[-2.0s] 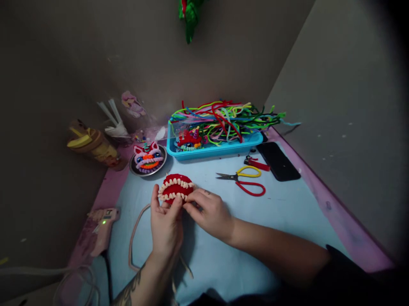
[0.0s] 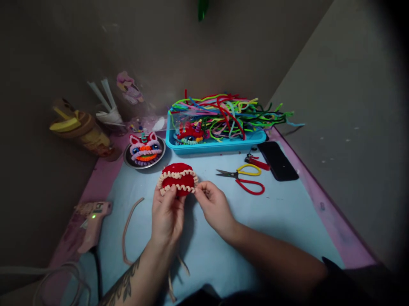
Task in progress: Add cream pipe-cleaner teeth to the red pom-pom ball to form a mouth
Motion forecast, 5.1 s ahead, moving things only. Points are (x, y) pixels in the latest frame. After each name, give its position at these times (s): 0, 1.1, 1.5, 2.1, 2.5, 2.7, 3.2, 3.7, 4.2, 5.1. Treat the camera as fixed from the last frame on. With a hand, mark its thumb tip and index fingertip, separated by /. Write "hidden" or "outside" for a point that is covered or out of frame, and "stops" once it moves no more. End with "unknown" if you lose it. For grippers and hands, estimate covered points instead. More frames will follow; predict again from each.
red pom-pom ball with cream pipe-cleaner teeth: (178, 179) (184, 178) (183, 179) (178, 181) (176, 183) (184, 184) (186, 184) (186, 188) (185, 185) (184, 178)
left hand: (178, 184)/(167, 174) (185, 185)/(173, 174) (189, 189)/(169, 176) (189, 188)/(166, 177) (189, 189)/(163, 178) (200, 196)/(172, 178) (188, 193)/(176, 179) (186, 190)/(176, 179) (182, 190)/(169, 179) (195, 191)/(190, 179)
right hand: (194, 189)/(196, 193) (197, 185)/(202, 185) (195, 188)/(201, 183) (191, 191)/(196, 188) (195, 194)/(194, 192) (192, 196)/(190, 191) (198, 191)/(195, 193) (202, 188)/(196, 191) (201, 190)/(196, 194) (197, 190)/(188, 186)

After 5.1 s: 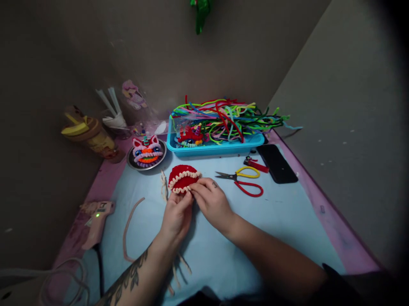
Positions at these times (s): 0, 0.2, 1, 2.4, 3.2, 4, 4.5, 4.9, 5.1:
left hand: (193, 191)/(189, 180) (188, 188)/(185, 182) (192, 190)/(188, 183) (175, 183)/(174, 176) (180, 183)/(178, 180) (182, 185)/(181, 183) (181, 185)/(182, 182) (182, 189)/(163, 170) (187, 197)/(184, 174)
right hand: (196, 191)/(187, 187) (196, 189)/(191, 188) (197, 188)/(194, 190) (194, 191)/(194, 186) (193, 187)/(195, 191) (191, 187)/(195, 180) (194, 188)/(201, 183) stops

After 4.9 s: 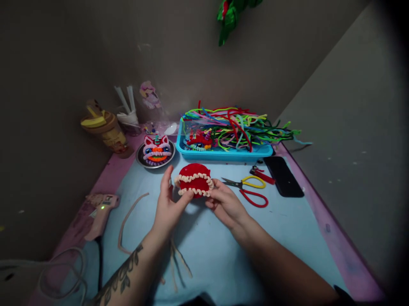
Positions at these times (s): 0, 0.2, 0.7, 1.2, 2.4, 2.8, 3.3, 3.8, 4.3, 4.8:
red pom-pom ball with cream pipe-cleaner teeth: (194, 180) (195, 185) (196, 185) (194, 191) (197, 196) (191, 189) (190, 188) (190, 189) (194, 192) (198, 195)
left hand: (190, 190)/(173, 169) (193, 199)/(193, 176) (193, 194)/(194, 178) (194, 199)/(193, 179) (202, 211)/(198, 184) (199, 201)/(195, 180) (197, 200)/(194, 181) (198, 201)/(196, 182) (198, 205)/(200, 187) (203, 209)/(204, 188)
right hand: (206, 193)/(209, 186) (207, 195)/(209, 187) (207, 189)/(210, 183) (204, 192)/(206, 186) (207, 194)/(213, 187) (206, 193)/(208, 188) (202, 192)/(204, 192) (205, 192)/(207, 193) (210, 195)/(210, 198) (211, 198)/(210, 199)

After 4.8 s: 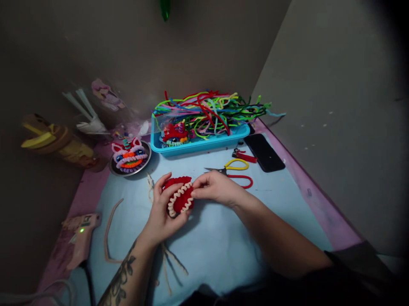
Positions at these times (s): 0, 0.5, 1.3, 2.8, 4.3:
left hand: (187, 207)/(182, 186) (187, 210)/(185, 189) (182, 203)/(178, 182) (182, 201)/(177, 183) (184, 204)/(182, 185)
right hand: (190, 196)/(191, 196) (193, 200)/(196, 200) (185, 189)/(189, 192) (184, 187)/(192, 191) (191, 193)/(197, 188)

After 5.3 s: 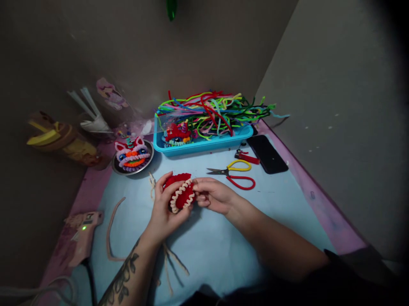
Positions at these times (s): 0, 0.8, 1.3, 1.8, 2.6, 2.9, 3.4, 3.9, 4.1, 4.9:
red pom-pom ball with cream pipe-cleaner teeth: (179, 192) (178, 191) (177, 191) (176, 192) (181, 194) (182, 195) (179, 194) (173, 195) (179, 197) (182, 184)
right hand: (192, 191)/(196, 188) (187, 185)/(191, 189) (189, 182)/(190, 187) (191, 184)/(190, 185) (194, 186)/(191, 187) (193, 187)/(190, 189) (192, 186)/(190, 189) (190, 193)/(188, 183) (184, 215)/(175, 187) (187, 190)/(194, 176)

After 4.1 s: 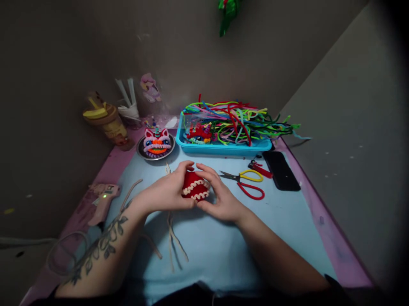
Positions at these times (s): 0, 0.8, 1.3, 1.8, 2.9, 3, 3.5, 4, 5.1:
red pom-pom ball with cream pipe-cleaner teeth: (195, 186) (199, 177) (200, 176) (195, 178) (190, 179) (190, 179) (193, 180) stops
left hand: (195, 201)/(195, 166) (176, 167)/(172, 160) (202, 185)/(200, 179) (198, 184)/(196, 176) (198, 194)/(199, 189) (198, 194)/(199, 190) (201, 194)/(200, 196) stops
right hand: (197, 203)/(194, 176) (204, 182)/(211, 172) (203, 183)/(212, 172) (200, 184)/(207, 174) (199, 191)/(197, 185) (199, 191)/(197, 186) (203, 189)/(200, 189) (200, 190)/(199, 190) (204, 187)/(199, 183)

